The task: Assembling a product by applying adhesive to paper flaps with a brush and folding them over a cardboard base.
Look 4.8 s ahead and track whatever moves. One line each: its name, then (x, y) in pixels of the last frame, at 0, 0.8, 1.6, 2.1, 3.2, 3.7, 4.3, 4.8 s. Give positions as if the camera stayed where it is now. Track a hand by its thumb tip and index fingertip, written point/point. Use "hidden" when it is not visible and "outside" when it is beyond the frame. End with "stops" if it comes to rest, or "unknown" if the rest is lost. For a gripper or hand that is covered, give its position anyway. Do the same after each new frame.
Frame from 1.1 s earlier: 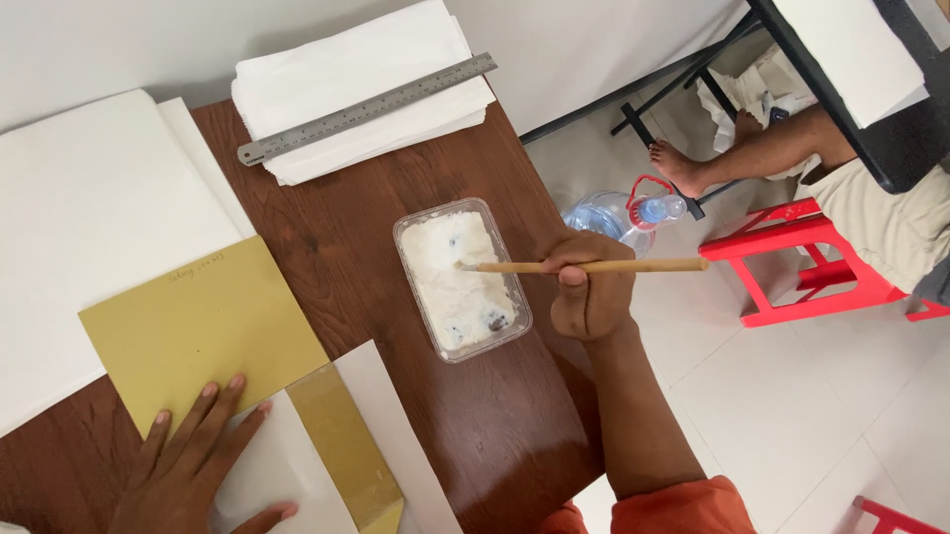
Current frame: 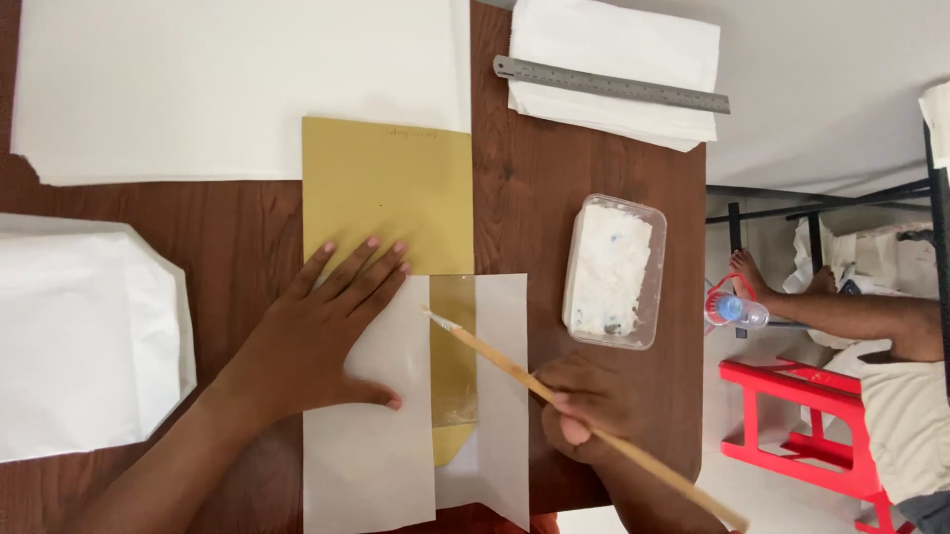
wooden-handled glue brush: (585, 420) (570, 400) (590, 410) (564, 432) (584, 434) (570, 451) (587, 397) (589, 449)
left hand: (401, 404)/(406, 267) (399, 409)/(400, 267) (404, 409)/(403, 264) (403, 412)/(406, 262) (399, 416)/(410, 269) (402, 416)/(411, 267) (395, 428)/(412, 267) (394, 429)/(411, 269)
right hand: (572, 430)/(559, 400) (565, 406)/(558, 387) (582, 417)/(567, 397) (549, 442)/(547, 417) (571, 443)/(554, 425) (543, 465)/(539, 437) (569, 401)/(545, 392) (577, 451)/(559, 449)

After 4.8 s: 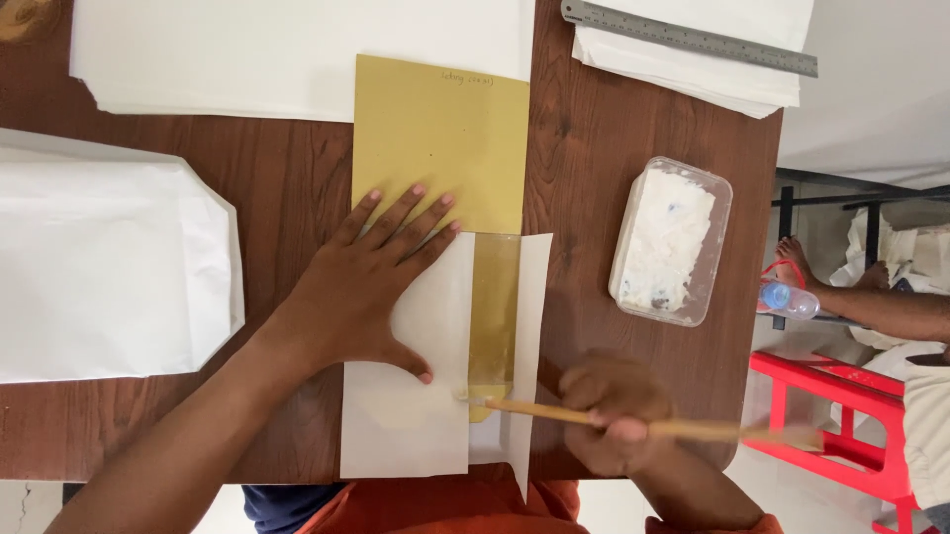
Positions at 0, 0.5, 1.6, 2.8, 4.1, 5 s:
wooden-handled glue brush: (638, 423) (612, 377) (806, 363) (824, 364) (855, 334) (846, 320)
left hand: (429, 387)/(457, 227) (429, 387)/(455, 230) (430, 380)/(430, 289) (355, 384)/(359, 342) (416, 392)/(405, 339) (420, 392)/(406, 340)
right hand: (626, 423)/(604, 420) (601, 376)/(586, 353) (796, 339)/(783, 335) (837, 370)/(810, 346) (907, 343)/(856, 331) (896, 323)/(843, 317)

